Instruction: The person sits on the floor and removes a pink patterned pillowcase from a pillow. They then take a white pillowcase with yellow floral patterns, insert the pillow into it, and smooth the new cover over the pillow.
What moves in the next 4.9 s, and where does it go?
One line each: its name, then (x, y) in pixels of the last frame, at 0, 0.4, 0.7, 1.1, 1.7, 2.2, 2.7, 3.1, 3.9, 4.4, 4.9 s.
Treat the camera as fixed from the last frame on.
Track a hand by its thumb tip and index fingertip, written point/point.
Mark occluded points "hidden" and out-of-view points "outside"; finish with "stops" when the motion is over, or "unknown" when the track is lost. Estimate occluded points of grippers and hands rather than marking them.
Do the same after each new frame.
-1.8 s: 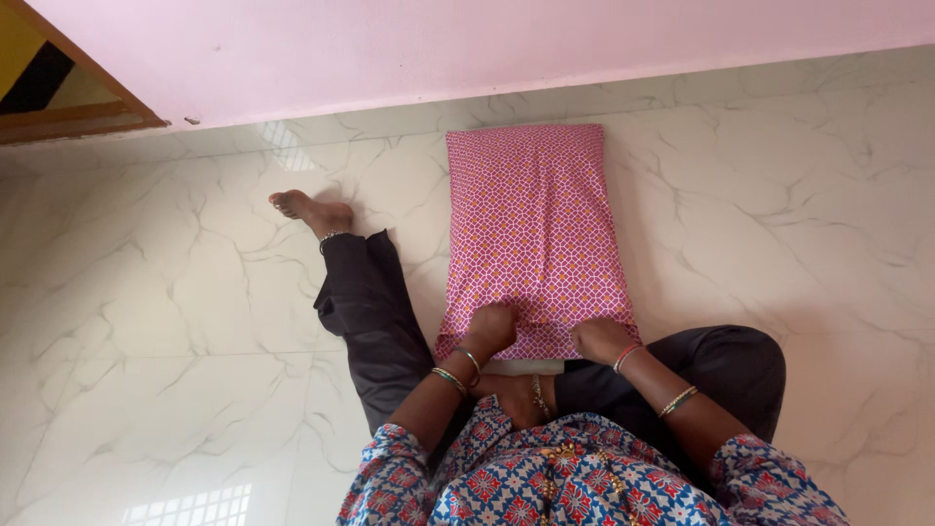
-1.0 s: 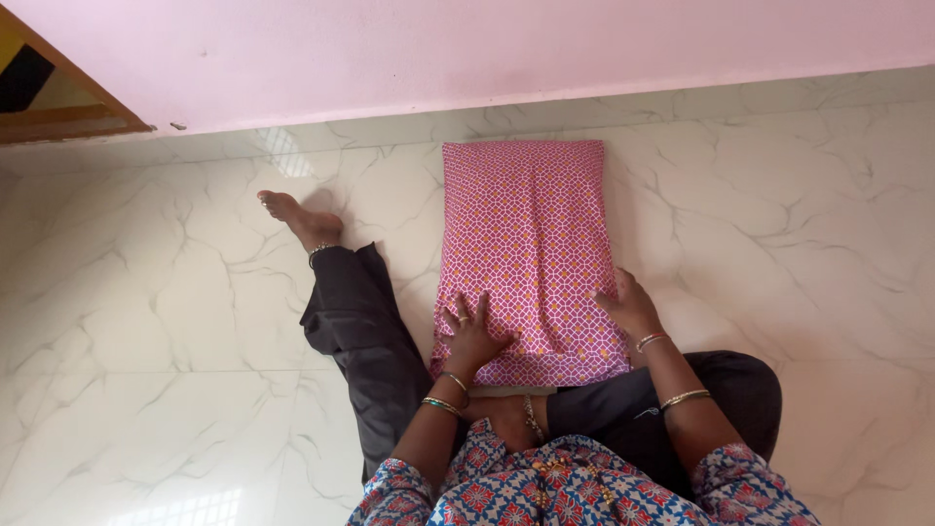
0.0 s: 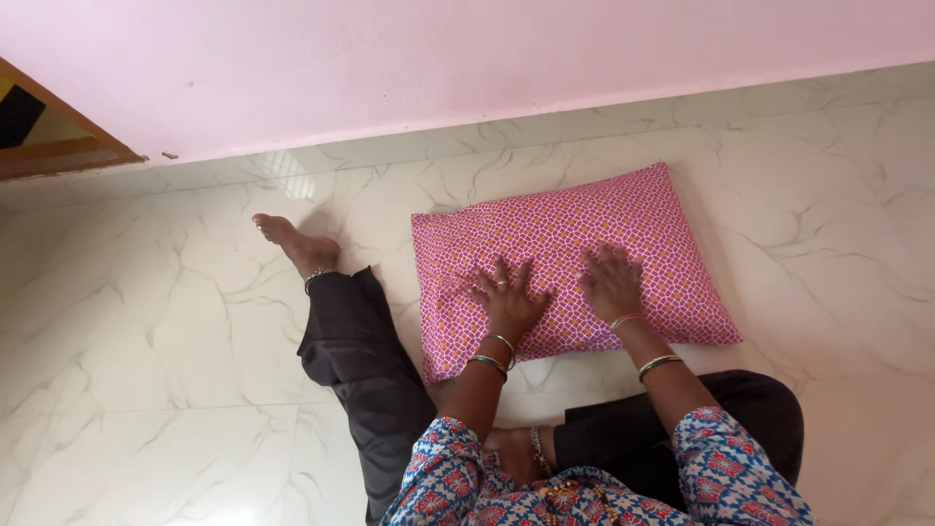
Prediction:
pink patterned pillow: (567, 269) (563, 271) (556, 276) (563, 280) (564, 259) (549, 282) (548, 280) (555, 282) (551, 279) (549, 283) (547, 287)
left hand: (551, 290)/(528, 263) (502, 278)/(474, 256) (457, 320)/(420, 317) (441, 318)/(424, 309) (440, 300)/(421, 281) (493, 304)/(498, 296) (545, 303)/(530, 284) (544, 305)/(526, 282) (546, 293)/(528, 267) (509, 215)/(484, 206) (495, 217)/(471, 211)
right hand: (582, 276)/(588, 252) (630, 258)/(664, 239) (651, 292)/(689, 256) (692, 306)/(719, 276) (730, 286)/(737, 264) (634, 273)/(642, 254) (556, 299)/(560, 275) (525, 276)/(524, 251) (528, 262)/(527, 239) (609, 213)/(631, 202) (608, 213)/(627, 204)

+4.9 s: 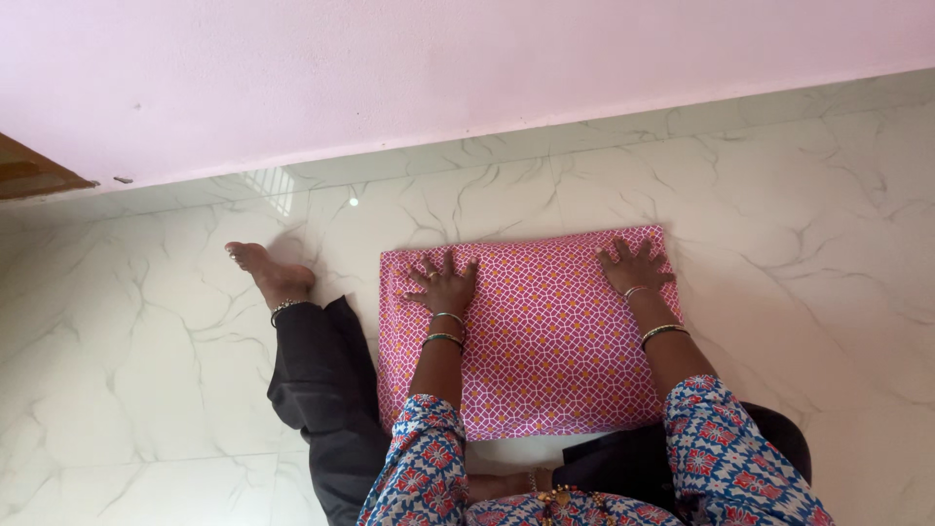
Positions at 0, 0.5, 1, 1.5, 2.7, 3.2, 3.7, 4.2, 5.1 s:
pink patterned pillow: (533, 333) (525, 346) (529, 319) (537, 307) (539, 309) (531, 332) (523, 323) (526, 327) (517, 348)
left hand: (474, 259)/(448, 250) (437, 283)/(400, 273) (392, 249)/(388, 246) (397, 390)/(392, 377) (446, 360)/(417, 328) (507, 321)/(499, 293) (478, 296)/(455, 273) (493, 268)/(475, 248) (424, 271)/(392, 271)
right hand: (598, 249)/(619, 236) (602, 258)/(645, 240) (631, 220)/(651, 216) (682, 401)/(680, 363) (623, 321)/(657, 297) (507, 318)/(510, 309) (628, 277)/(650, 258) (565, 261)/(581, 241) (610, 267)/(633, 255)

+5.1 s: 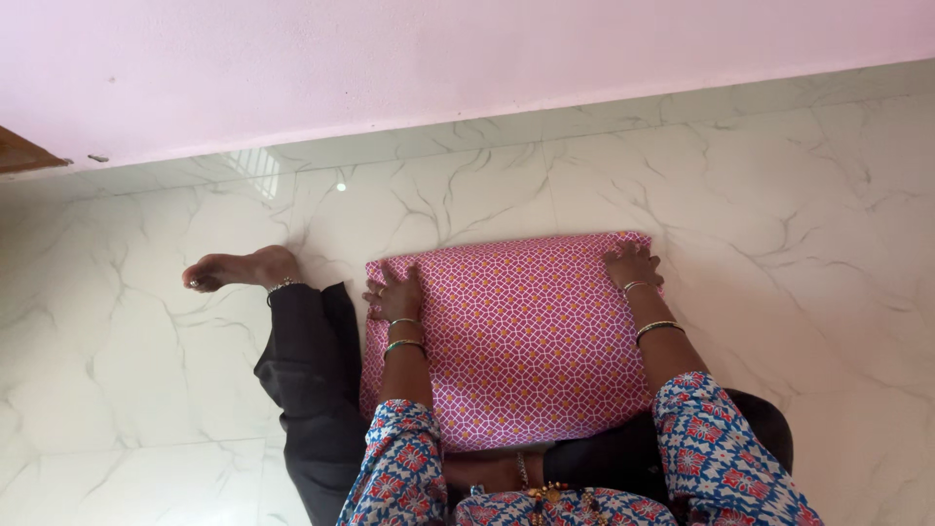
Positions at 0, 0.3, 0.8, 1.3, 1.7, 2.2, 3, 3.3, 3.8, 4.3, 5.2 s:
pink patterned pillow: (514, 340) (522, 336) (528, 238) (527, 307) (528, 309) (524, 300) (491, 315) (491, 312) (487, 305) (527, 295) (522, 292)
left hand: (415, 264)/(380, 265) (405, 271)/(388, 287) (333, 251)/(321, 230) (384, 346)/(381, 331) (517, 335)/(503, 307) (513, 326)/(499, 298) (517, 346)/(491, 317) (532, 362)/(509, 326) (551, 374)/(546, 338) (448, 324)/(425, 294) (444, 324)/(415, 300)
right hand: (608, 255)/(630, 242) (609, 260)/(628, 273) (705, 207)/(741, 188) (663, 324)/(666, 309) (524, 328)/(532, 295) (536, 267)/(545, 233) (528, 367)/(525, 351) (523, 299)/(545, 267) (530, 249)/(556, 226) (617, 378)/(646, 376) (622, 284)/(653, 266)

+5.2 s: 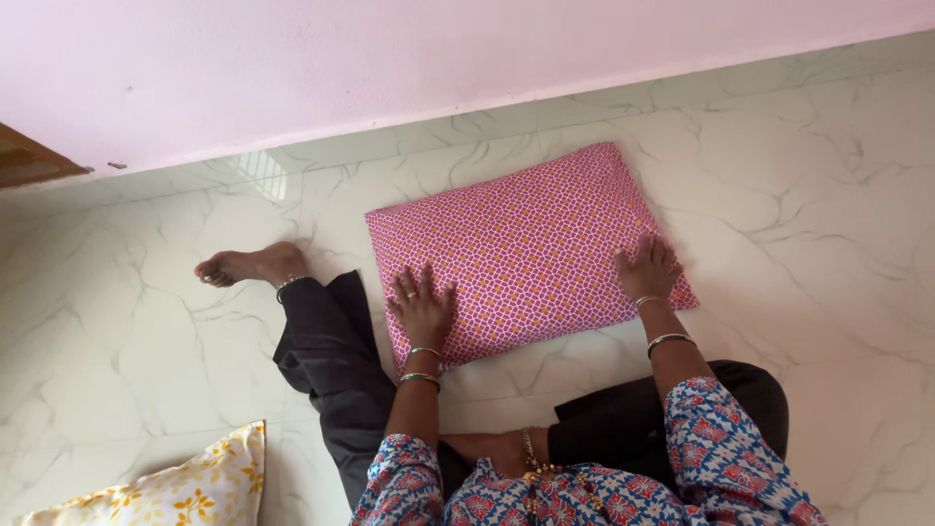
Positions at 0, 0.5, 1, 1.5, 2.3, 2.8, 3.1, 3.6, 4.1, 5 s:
pink patterned pillow: (523, 257) (522, 246) (527, 250) (537, 293) (538, 300) (535, 307) (542, 289) (530, 238) (528, 273) (517, 271)
left hand: (449, 284)/(423, 264) (485, 239)/(472, 221) (428, 208)/(401, 201) (457, 242)/(441, 222) (436, 221)/(409, 217) (413, 233)/(387, 239) (398, 225)/(400, 234) (345, 293)/(335, 284) (436, 270)/(438, 263) (437, 295)/(417, 272)
right hand: (619, 250)/(650, 235) (499, 242)/(509, 215) (568, 182)/(602, 163) (585, 229)/(620, 209) (599, 198)/(625, 187) (622, 216)/(643, 228) (643, 204)/(660, 190) (697, 280)/(712, 271) (558, 269)/(565, 252) (607, 259)/(637, 259)

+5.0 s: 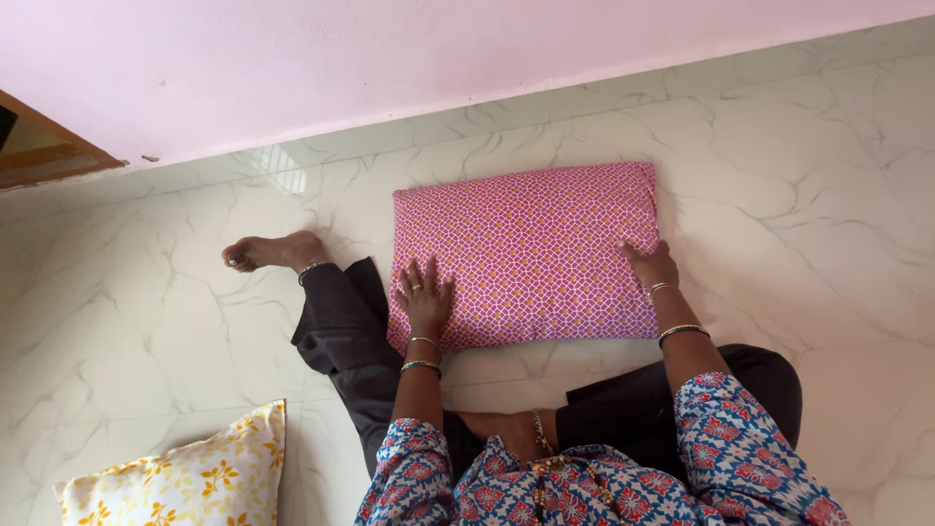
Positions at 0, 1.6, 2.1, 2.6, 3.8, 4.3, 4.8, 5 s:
pink patterned pillow: (529, 257) hidden outside hidden hidden hidden hidden hidden
pillow in white and yellow floral pillowcase: (183, 485) (183, 485) (183, 485) (183, 485) (282, 289) (674, 218) (660, 232) (616, 174)
left hand: (451, 280)/(432, 258) (436, 311)/(419, 309) (389, 319)/(377, 312) outside (219, 328)/(211, 307) (452, 308)/(457, 280) (458, 326)/(475, 288) (508, 345)/(502, 301)

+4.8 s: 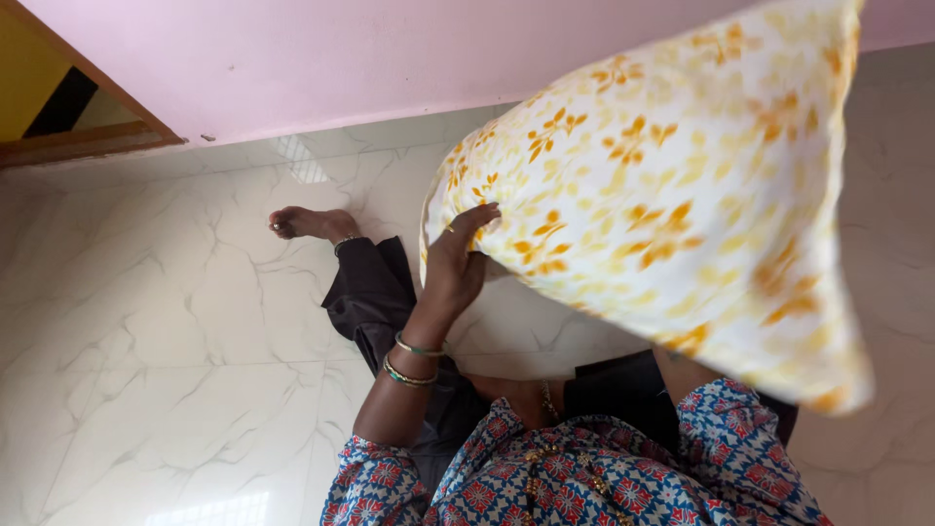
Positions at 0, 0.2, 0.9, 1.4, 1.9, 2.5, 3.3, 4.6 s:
pillow in white and yellow floral pillowcase: (657, 197) (624, 165) (587, 242) (569, 260) (538, 272) stops
left hand: (478, 254)/(496, 215) (522, 250)/(519, 207) (513, 307)/(477, 279) (486, 344)/(490, 301) (483, 374)/(493, 368) (487, 375)/(491, 370) (485, 350)/(474, 355) (512, 356)/(494, 319)
right hand: (692, 229)/(659, 229) (705, 258)/(678, 268) (577, 308)/(584, 283) (558, 345)/(549, 343) (515, 350)/(510, 351) (500, 360)/(495, 345) (507, 341)/(480, 315) (541, 363)/(544, 330)

